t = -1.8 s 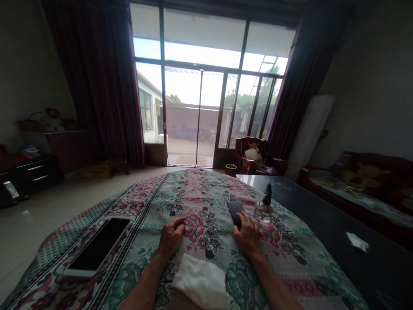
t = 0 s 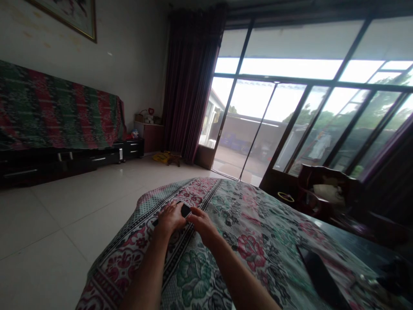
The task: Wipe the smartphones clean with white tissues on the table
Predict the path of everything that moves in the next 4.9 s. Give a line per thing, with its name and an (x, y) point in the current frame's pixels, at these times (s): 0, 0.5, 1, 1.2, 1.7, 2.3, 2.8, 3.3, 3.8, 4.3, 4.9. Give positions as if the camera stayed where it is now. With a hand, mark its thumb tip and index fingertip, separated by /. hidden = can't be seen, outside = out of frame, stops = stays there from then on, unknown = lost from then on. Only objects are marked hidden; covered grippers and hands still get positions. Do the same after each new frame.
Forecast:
white smartphone: (177, 214) (179, 213) (196, 213) (231, 245) (239, 257) (265, 279) (261, 277) (264, 272) (264, 269) (263, 273) (262, 268)
white tissue: outside outside outside outside outside (289, 300) (278, 302) (280, 300) (270, 295) (262, 260) (266, 280)
left hand: (184, 221)/(184, 208) (185, 219)/(184, 205) (199, 222)/(205, 204) (229, 254)/(240, 233) (234, 238)/(233, 230) (253, 262)/(256, 252) outside/(250, 262) (264, 303)/(255, 257) (259, 297)/(251, 260) (260, 297)/(242, 250) (252, 291)/(246, 254)
right hand: (188, 218)/(188, 208) (188, 219)/(187, 209) (226, 224)/(222, 217) (261, 271)/(253, 267) outside/(239, 298) (296, 284)/(286, 271) (285, 289)/(279, 280) (290, 285)/(281, 274) (273, 283)/(264, 275) (267, 256)/(256, 246) (273, 278)/(261, 270)

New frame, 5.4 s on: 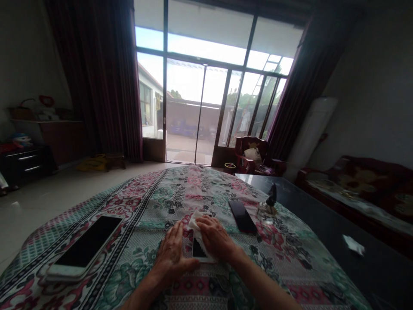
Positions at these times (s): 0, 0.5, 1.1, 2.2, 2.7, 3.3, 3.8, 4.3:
white tissue: (199, 231) (202, 244) (199, 242) (205, 233) (202, 241) (195, 236) (196, 237) (199, 217)
left hand: (194, 261)/(181, 224) (193, 260)/(181, 224) (195, 259)/(181, 224) (195, 259)/(190, 230) (191, 259)/(189, 229) (192, 256)/(186, 225) (191, 253)/(184, 225) (193, 251)/(192, 232)
right hand: (201, 231)/(192, 225) (204, 245)/(193, 240) (202, 244)/(191, 237) (212, 242)/(201, 230) (209, 245)/(199, 239) (202, 239)/(192, 232) (201, 240)/(192, 234) (203, 218)/(198, 211)

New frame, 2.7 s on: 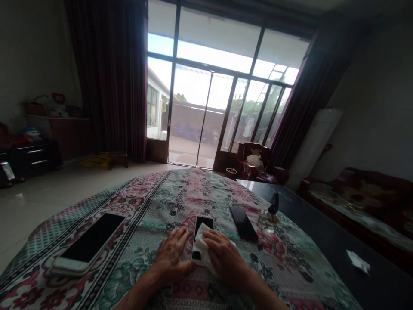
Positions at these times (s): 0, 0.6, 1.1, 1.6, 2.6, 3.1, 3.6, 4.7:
white tissue: (203, 245) (196, 240) (197, 241) (200, 221) (203, 221) (207, 220) (208, 225) (198, 224)
left hand: (191, 263)/(190, 233) (192, 260)/(187, 229) (192, 257)/(186, 228) (193, 255)/(193, 235) (193, 256)/(198, 242) stops
right hand: (210, 250)/(200, 243) (203, 243)/(193, 235) (202, 244)/(193, 237) (204, 223)/(199, 215) (208, 224)/(204, 214) (215, 218)/(207, 213) (215, 221)/(209, 218) (202, 227)/(197, 231)

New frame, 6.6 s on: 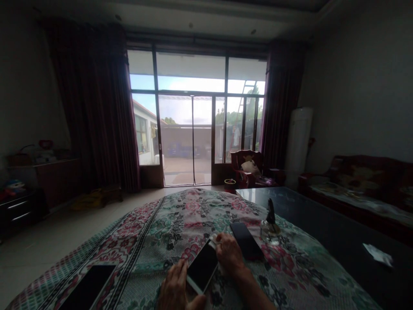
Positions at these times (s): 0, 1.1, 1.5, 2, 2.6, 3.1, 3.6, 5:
white smartphone: (204, 265) (199, 261) (200, 260) (200, 262) (200, 261) (199, 263) (198, 263) (194, 265)
white tissue: (214, 239) (206, 245) (208, 246) (204, 245) (216, 256) (210, 256) (209, 257) (207, 260)
left hand: (196, 293)/(185, 263) (189, 281)/(181, 261) stops
right hand: (222, 245)/(217, 241) (210, 249)/(205, 253) (214, 252)/(206, 250) (209, 251)/(202, 252) (217, 242)/(211, 240) (212, 249)/(207, 246) (212, 245)/(208, 248) (214, 238)/(210, 246)

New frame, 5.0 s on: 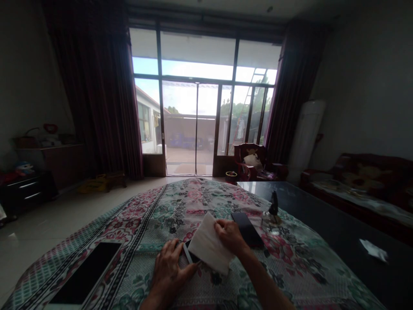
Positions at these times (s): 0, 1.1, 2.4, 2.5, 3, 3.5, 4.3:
white smartphone: (196, 248) (196, 249) (203, 241) stops
white tissue: (209, 245) (207, 249) (197, 236) (198, 236) (197, 239) (196, 240) (210, 254)
left hand: (191, 263)/(184, 244) (191, 263)/(184, 243) (191, 262)/(198, 244) (191, 262)/(197, 245) (191, 261)/(194, 243) (191, 262)/(187, 238) (190, 263)/(184, 240)
right hand: (216, 225)/(212, 231) (217, 236)/(210, 222) (208, 245)/(201, 238) (208, 250)/(202, 246) (199, 255)/(201, 253) (202, 253)/(200, 254) (212, 251)/(206, 256)

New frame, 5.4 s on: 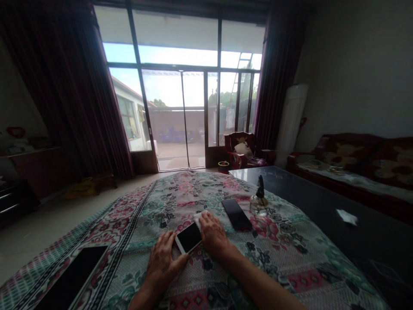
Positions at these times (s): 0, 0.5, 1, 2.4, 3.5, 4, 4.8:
white tissue: (198, 219) (182, 240) (191, 228) (191, 233) (190, 232) (197, 223) (187, 231)
right hand: (203, 229)/(197, 218) (188, 252)/(183, 252) (194, 236)/(187, 231) (195, 245)/(187, 240) (195, 236)/(188, 233) (201, 227)/(195, 225) (193, 239)/(185, 236)

